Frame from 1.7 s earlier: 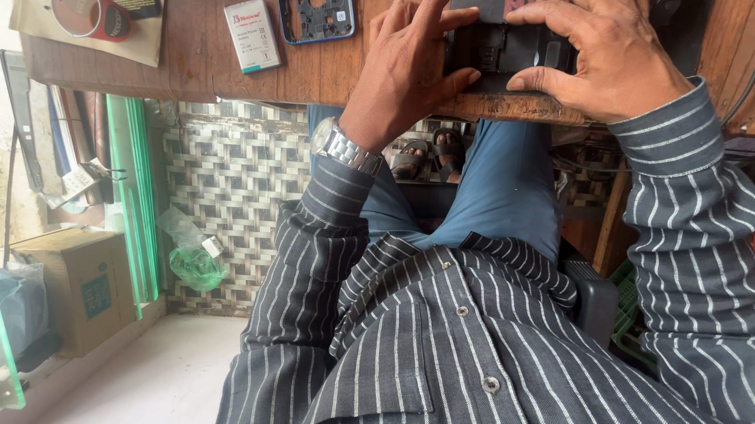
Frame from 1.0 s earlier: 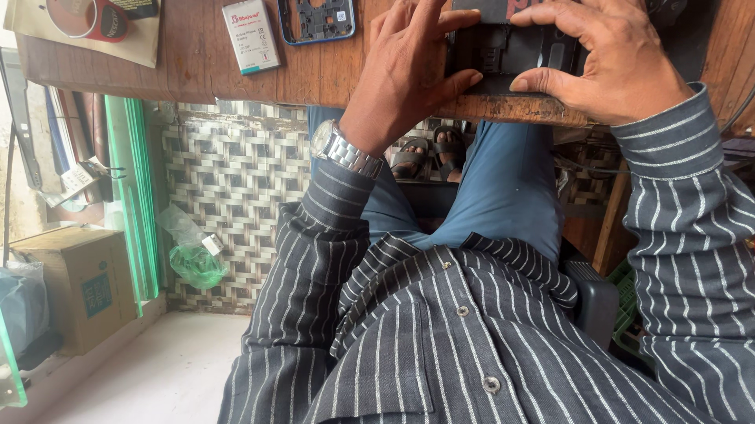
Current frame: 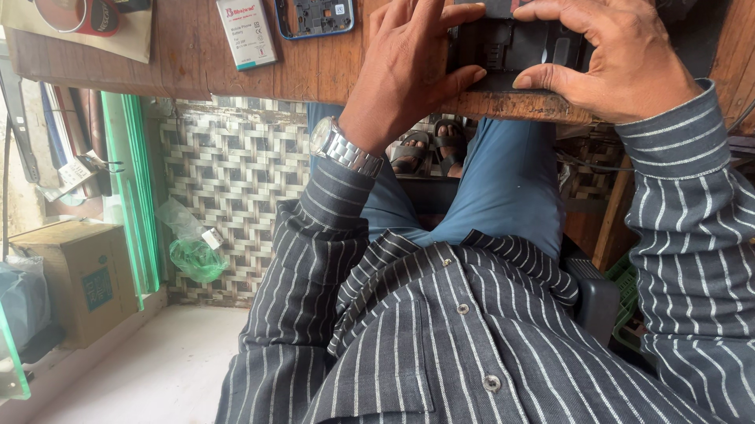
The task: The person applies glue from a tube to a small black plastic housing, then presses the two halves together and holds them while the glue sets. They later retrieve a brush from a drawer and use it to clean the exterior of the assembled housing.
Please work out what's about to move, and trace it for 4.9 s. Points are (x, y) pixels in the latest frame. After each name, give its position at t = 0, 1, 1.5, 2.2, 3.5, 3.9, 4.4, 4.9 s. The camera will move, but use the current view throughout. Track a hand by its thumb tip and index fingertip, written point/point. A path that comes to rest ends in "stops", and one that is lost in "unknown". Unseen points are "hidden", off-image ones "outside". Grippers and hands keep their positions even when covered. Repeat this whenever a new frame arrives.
left hand: (480, 75)/outside (476, 68)/outside (469, 73)/outside (449, 75)/outside (455, 71)/outside (460, 67)/outside (462, 63)/outside (457, 67)/outside
right hand: (522, 88)/(528, 22) (516, 84)/(524, 15) (519, 80)/outside (555, 83)/(585, 35) (557, 76)/(584, 33) (559, 72)/(588, 27) (564, 67)/(593, 22) (576, 67)/(609, 23)

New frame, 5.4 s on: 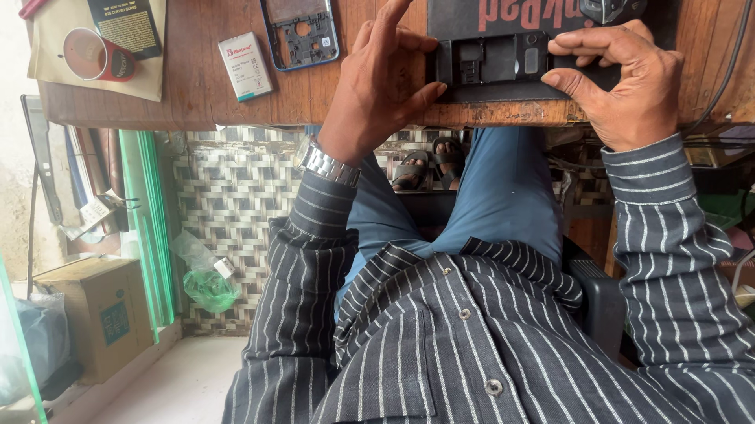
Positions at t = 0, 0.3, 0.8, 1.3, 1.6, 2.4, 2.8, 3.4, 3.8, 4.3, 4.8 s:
left hand: (439, 87)/outside (438, 88)/outside (438, 87)/outside (437, 88)/outside (436, 89)/outside (438, 85)/outside (438, 85)/outside (444, 89)/outside (444, 96)/(432, 39) (451, 112)/(438, 67) (469, 120)/(437, 79)
right hand: (549, 77)/(567, 47) (550, 77)/(566, 51) (548, 77)/(561, 53) (549, 79)/(562, 55) (547, 79)/(561, 55) (548, 74)/(561, 50) (549, 74)/(563, 50) (549, 76)/(571, 40) (544, 74)/(560, 26) (549, 53)/(557, 28) (551, 53)/(549, 29)

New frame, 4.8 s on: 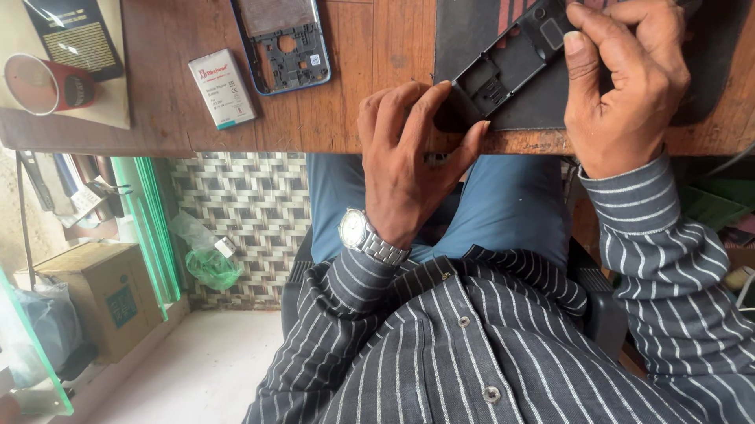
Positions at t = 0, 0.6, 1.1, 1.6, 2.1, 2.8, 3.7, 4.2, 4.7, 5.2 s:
black plastic phone housing: (507, 66) (508, 67) (504, 67) (492, 70) (489, 65) (492, 62) (496, 38) (494, 36) (491, 31) (498, 32)
left hand: (478, 127)/(444, 83) (480, 134)/(445, 89) (477, 129)/(441, 86) (469, 128)/(435, 86) (473, 129)/(433, 87) (460, 131)/(446, 98) (449, 106)/outside (463, 112)/outside (468, 103)/outside (485, 107)/outside
right hand: (579, 53)/(579, 23) (574, 58)/(573, 25) (570, 48)/(567, 20) (553, 38)/(556, 17) (547, 30)/(552, 6) (540, 35)/outside (485, 120)/outside (480, 117)/outside (479, 108)/outside (497, 100)/outside

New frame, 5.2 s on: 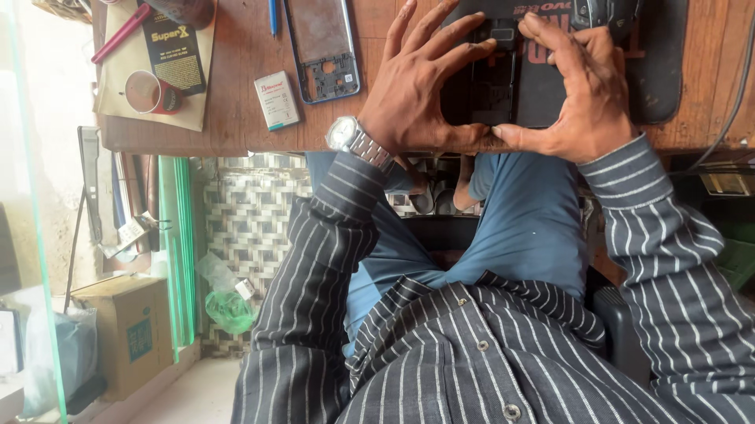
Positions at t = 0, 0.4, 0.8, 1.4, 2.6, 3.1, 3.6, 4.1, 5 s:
black plastic phone housing: (494, 75) (485, 83) (489, 99) (491, 108) (493, 77) stops
left hand: (488, 135)/(490, 44) (483, 149)/(476, 29) (489, 166)/(458, 23) (496, 173)/(467, 44) (492, 139)/outside (492, 139)/(473, 1) (501, 153)/outside (504, 152)/(480, 2) (498, 137)/(495, 7)
right hand: (498, 132)/(531, 25) (488, 148)/(522, 30) (492, 169)/(532, 50) (497, 180)/(537, 63) (501, 143)/(520, 100) (513, 129)/(521, 121) (510, 132)/(525, 114) (507, 129)/(520, 114) (519, 122)/(526, 109)

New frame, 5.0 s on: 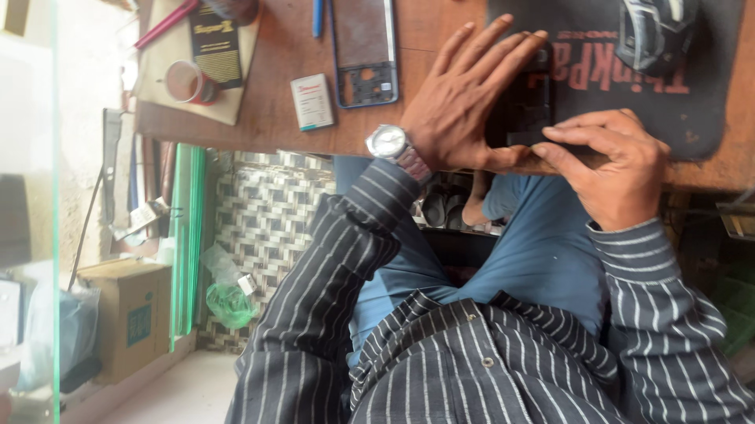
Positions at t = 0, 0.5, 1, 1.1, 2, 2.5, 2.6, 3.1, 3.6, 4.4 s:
left hand: (524, 158)/(536, 30) (540, 152)/(549, 34) (548, 159)/(548, 38) (548, 160)/(547, 37) (546, 159)/(546, 36) (550, 165)/(548, 37) (548, 163)/(549, 37) (548, 169)/(546, 37) (528, 156)/(528, 24) (526, 170)/(511, 10)
right hand: (546, 145)/(555, 133) (554, 143)/(567, 133) (555, 145)/(570, 135) (556, 145)/(571, 134) (554, 144)/(569, 133) (553, 144)/(566, 132) (552, 145)/(567, 133) (552, 144)/(566, 132) (545, 149)/(561, 125) (539, 150)/(568, 123)

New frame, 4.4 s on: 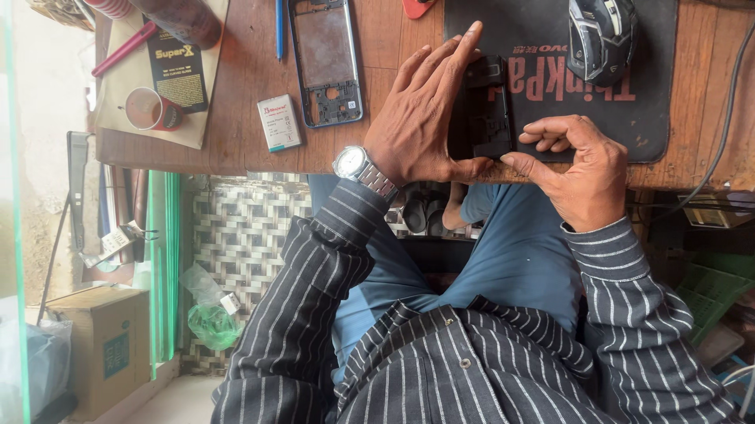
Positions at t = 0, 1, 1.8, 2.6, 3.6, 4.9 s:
wooden desk drawer: hidden hidden hidden hidden (332, 174) (368, 219)
left hand: (495, 177)/(468, 26) (493, 167)/(470, 37) (496, 158)/(486, 29) (486, 155)/(484, 22) (347, 164)/(326, 149) (358, 278)/(351, 279)
right hand: (507, 157)/(532, 130) (507, 153)/(525, 130) (508, 145)/(523, 121) (522, 130)/(530, 124) (503, 151)/(518, 121) (486, 123)/(496, 62)

